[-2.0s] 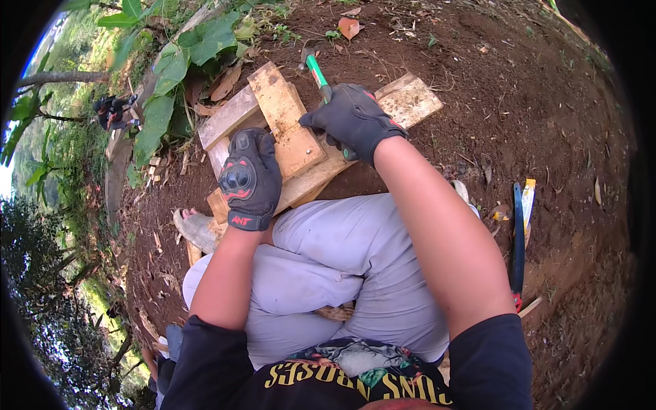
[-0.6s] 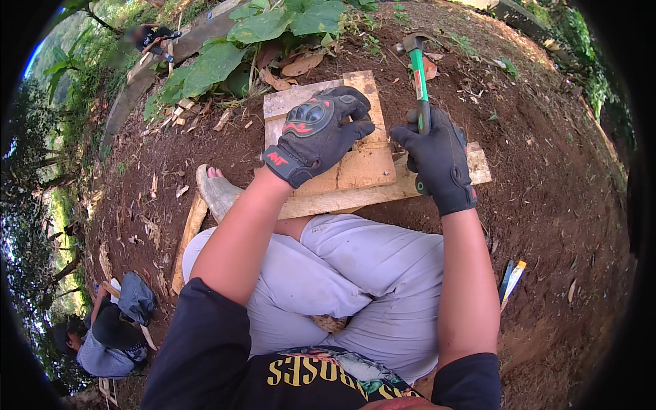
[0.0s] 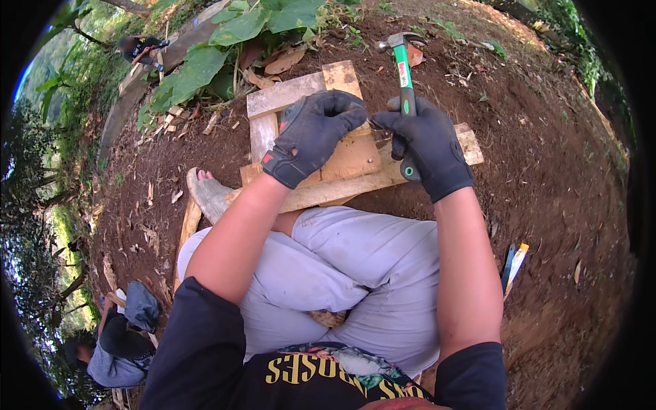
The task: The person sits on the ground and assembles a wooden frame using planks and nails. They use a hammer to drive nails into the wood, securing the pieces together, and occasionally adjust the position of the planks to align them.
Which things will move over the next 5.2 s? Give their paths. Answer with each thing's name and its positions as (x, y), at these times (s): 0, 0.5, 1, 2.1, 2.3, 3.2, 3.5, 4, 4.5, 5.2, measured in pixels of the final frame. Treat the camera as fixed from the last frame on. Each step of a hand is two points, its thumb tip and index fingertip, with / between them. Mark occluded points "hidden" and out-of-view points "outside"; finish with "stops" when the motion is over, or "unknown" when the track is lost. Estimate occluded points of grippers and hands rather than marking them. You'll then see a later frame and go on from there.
claw hammer with green handle: (406, 86) (411, 90) (412, 90) (412, 129) (405, 162) (409, 148) (438, 145) (412, 159) (408, 165) (488, 121)
small metal nail: (369, 119) (364, 128) (367, 129) (377, 130) hidden hidden hidden (374, 134) stops
left hand: (361, 116)/(355, 109) (358, 126)/(351, 121) (360, 127)/(352, 124) (370, 133)/(360, 127) (375, 131)/(364, 125) (379, 136)/(365, 129) (379, 136)/(361, 129) (326, 199)/(311, 141) (323, 167)/(321, 143) (319, 166)/(318, 142)
right hand: (379, 114)/(390, 113) (385, 113)/(395, 112) (384, 112)/(395, 113) (410, 193)/(418, 191) (408, 220)/(416, 214) (393, 224)/(405, 221) (404, 216)/(417, 212) (409, 226)/(417, 222) (418, 222)/(431, 216) (446, 211)/(448, 201)

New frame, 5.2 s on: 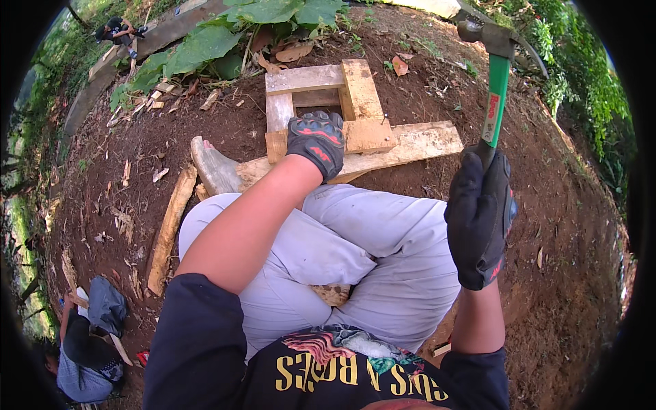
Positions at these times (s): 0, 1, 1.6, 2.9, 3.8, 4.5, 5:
claw hammer with green handle: (494, 108) (442, 119) (490, 84) (416, 150) (432, 139) (580, 135) (535, 137)
right hand: (470, 162)/(465, 160) (450, 167)/(450, 168) (457, 144)/(460, 143) (427, 190)/(431, 189) (440, 181)/(445, 185) (518, 163)/(506, 154) (481, 169)/(478, 164)

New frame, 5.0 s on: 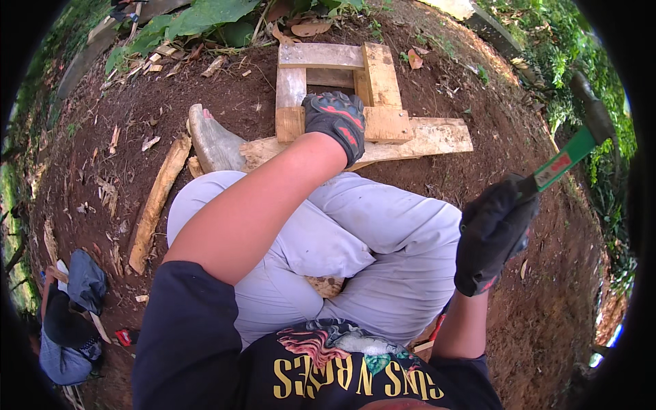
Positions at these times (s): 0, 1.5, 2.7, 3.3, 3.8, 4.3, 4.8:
claw hammer with green handle: (558, 164) (434, 173) (549, 229) (420, 151) (467, 274) (419, 309) hidden
left hand: (345, 127)/(344, 110) (343, 127)/(343, 109) (350, 129)/(349, 108) (346, 132)/(345, 111) (353, 146)/(347, 95) (361, 137)/(351, 93) (358, 143)/(345, 102)
right hand: (503, 184)/(498, 177) (425, 216)/(432, 223) (475, 222)/(472, 215) (418, 195)/(426, 195) (450, 297)/(451, 293) (436, 299)/(437, 302) (452, 210)/(456, 205)

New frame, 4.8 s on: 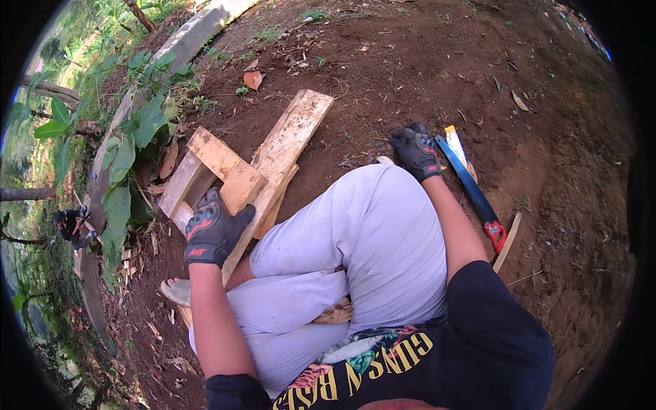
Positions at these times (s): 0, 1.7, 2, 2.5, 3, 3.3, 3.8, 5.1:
small metal nail: hidden (224, 165) (225, 170) (240, 174) (237, 177) (235, 178) (236, 178) hidden
left hand: (248, 211)/(216, 194) (230, 178)/(227, 166) (232, 179)/(225, 168) (237, 185)/(230, 183) (235, 185)/(229, 186) (235, 186)/(229, 186) (235, 187)/(229, 187) (235, 193)/(228, 190)
right hand: (394, 142)/(395, 134) (225, 161)/(234, 160) (223, 128)/(239, 123) (236, 117)/(257, 111) (235, 118)/(254, 112) (237, 118)/(254, 112) (237, 117)/(252, 112) (235, 122)/(256, 117)

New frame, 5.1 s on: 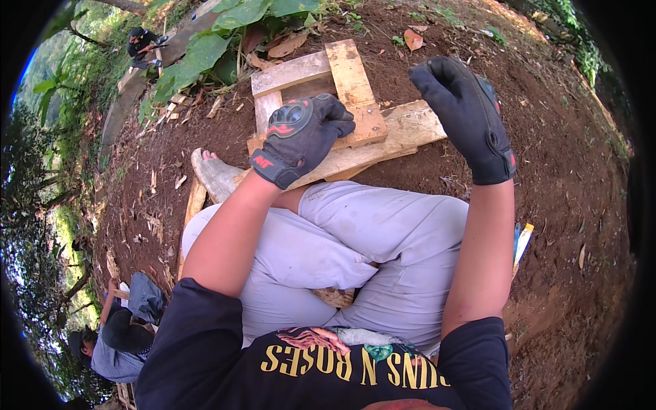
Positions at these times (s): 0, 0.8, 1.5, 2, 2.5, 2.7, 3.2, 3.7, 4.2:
claw hammer with green handle: hidden hidden hidden (454, 305) (514, 298) (547, 243) (399, 155) (393, 163) (446, 141)
left hand: (349, 127)/(341, 118) (348, 127)/(342, 117) (353, 126)/(342, 118) (354, 117)/(344, 109) (365, 121)/(357, 113) (364, 122)/(356, 113) (373, 126)/(366, 116) stops
right hand: (417, 73)/(430, 85) (417, 75)/(431, 84) (461, 82)/(467, 85) (448, 318)/(454, 318) (487, 321)/(500, 312) (493, 292)/(511, 267) (400, 232)/(413, 193) (403, 227)/(413, 195) (412, 229)/(434, 191)

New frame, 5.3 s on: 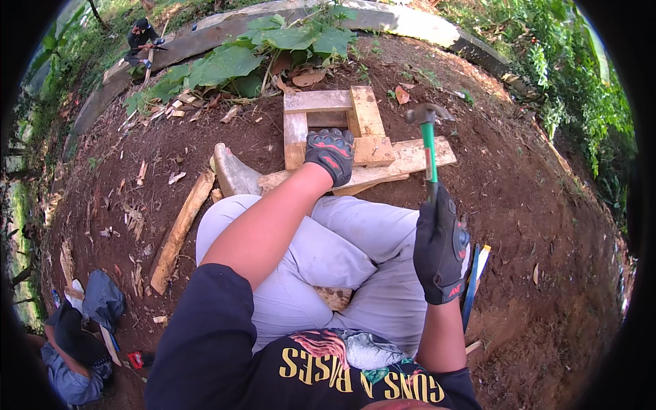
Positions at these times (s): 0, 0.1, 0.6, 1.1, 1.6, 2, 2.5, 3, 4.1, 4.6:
claw hammer with green handle: (429, 156) (487, 148) (473, 177) (404, 185) (434, 162) (429, 172) (463, 151) (505, 155) (396, 189) (397, 184)
right hand: (428, 209)/(437, 189) (454, 209)/(462, 185) (428, 223)/(444, 198) (407, 220)/(412, 220) (424, 215)/(433, 206) (419, 217)/(425, 208) (433, 214)/(436, 206) (441, 211)/(443, 208) (399, 224)/(407, 230) (400, 220)/(408, 222)

